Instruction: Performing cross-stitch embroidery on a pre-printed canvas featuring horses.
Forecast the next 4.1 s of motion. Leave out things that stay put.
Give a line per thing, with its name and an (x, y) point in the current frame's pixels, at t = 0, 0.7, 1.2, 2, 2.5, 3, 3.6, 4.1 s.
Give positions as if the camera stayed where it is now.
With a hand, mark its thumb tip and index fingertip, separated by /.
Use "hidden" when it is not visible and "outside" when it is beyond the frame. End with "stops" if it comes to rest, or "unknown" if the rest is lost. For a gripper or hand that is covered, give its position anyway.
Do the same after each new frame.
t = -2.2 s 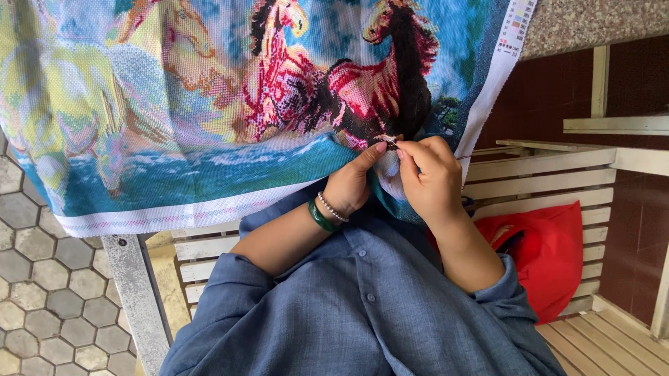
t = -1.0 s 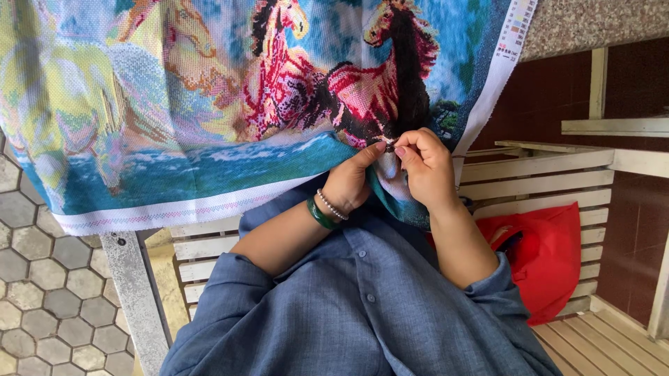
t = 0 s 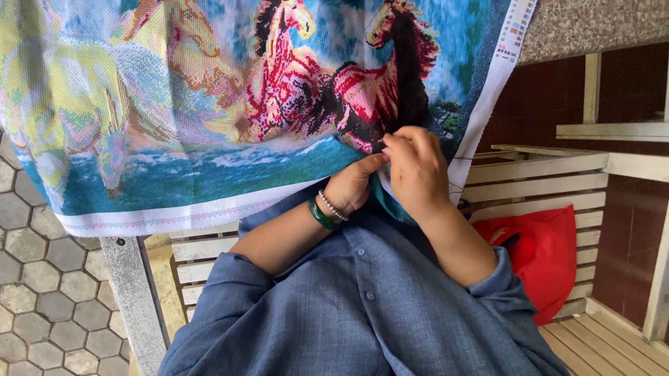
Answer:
horse-print cross-stitch canvas: (263, 104) (257, 97) (275, 116) (255, 111) stops
needle with red thread: (385, 148) hidden hidden (401, 146) (392, 146) stops
left hand: (393, 144)/(389, 132) (362, 123)/(361, 120) (416, 174)/(416, 174) (391, 116)/(370, 128) (387, 133)/(378, 128) (394, 134)/(386, 129) (406, 129)/(391, 129) (407, 128)/(391, 132)

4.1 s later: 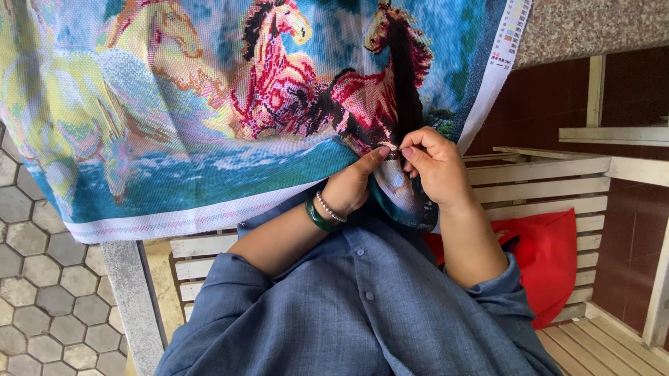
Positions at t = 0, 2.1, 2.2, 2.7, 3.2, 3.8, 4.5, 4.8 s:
left hand: (411, 132)/(394, 135) (393, 133)/(391, 125) (392, 135)/(387, 125) (384, 138)/(383, 133) (385, 138)/(384, 131) (389, 138)/(386, 132) (389, 144)/(387, 135) (390, 145)/(389, 135)
right hand: (404, 147)/(402, 148) (638, 188)/(649, 184) (601, 175)/(611, 173) (396, 160)/(393, 153) (401, 153)/(400, 152) (401, 151)/(401, 150) stops

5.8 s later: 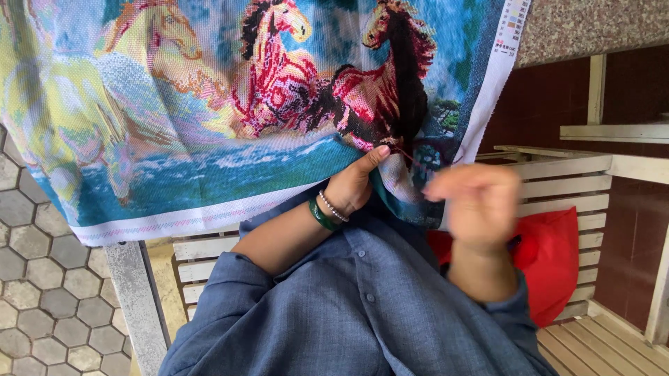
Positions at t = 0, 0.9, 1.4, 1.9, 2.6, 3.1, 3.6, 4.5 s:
needle with red thread: (422, 190) hidden hidden hidden (391, 145) stops
left hand: (390, 142)/(392, 135) (374, 136)/(368, 118) (377, 124)/(370, 123) (382, 128)/(374, 126) (379, 129)/(375, 126) (382, 131)/(375, 131) (379, 133)/(373, 130) (381, 140)/(383, 135)

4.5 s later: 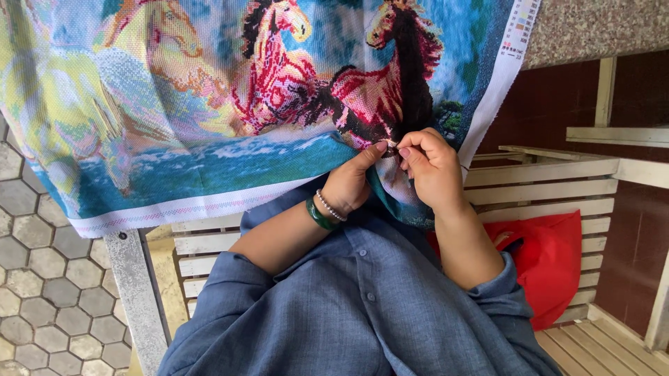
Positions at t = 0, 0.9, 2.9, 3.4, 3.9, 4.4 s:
left hand: (387, 140)/(389, 135) (386, 139)/(390, 135) (371, 130)/(374, 125) (369, 123)/(375, 121) (377, 127)/(383, 127) (382, 132)/(377, 132)

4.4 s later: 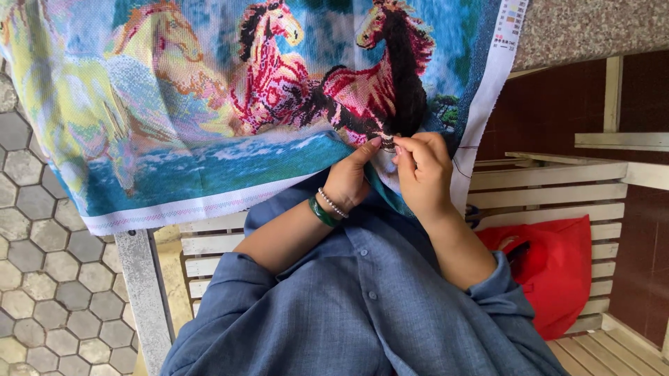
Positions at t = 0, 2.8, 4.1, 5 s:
needle with red thread: (390, 141) hidden (406, 127) (372, 144)
left hand: (382, 130)/(378, 132) (366, 148)/(370, 143) (324, 164)/(327, 168) (370, 138)/(364, 132)
right hand: (405, 145)/(396, 140) outside (389, 142)/(393, 144) (382, 154)/(376, 152)

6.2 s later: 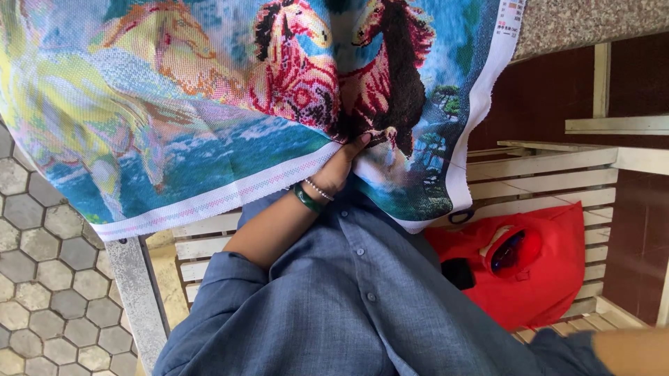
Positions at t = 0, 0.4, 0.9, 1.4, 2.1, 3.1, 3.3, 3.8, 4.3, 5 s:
needle with red thread: hidden (399, 142) (380, 144) (379, 143) (382, 146) (375, 142) (377, 144) (377, 146) (376, 146) (358, 149)
left hand: (365, 126)/(355, 111) (368, 125)/(356, 109) (377, 130)/(363, 117) (373, 130)/(359, 116) (371, 129)/(370, 121) (373, 129)/(357, 112) (378, 129)/(359, 112) (383, 135)/(369, 125) (373, 138)/(370, 130) (370, 134)/(365, 120)

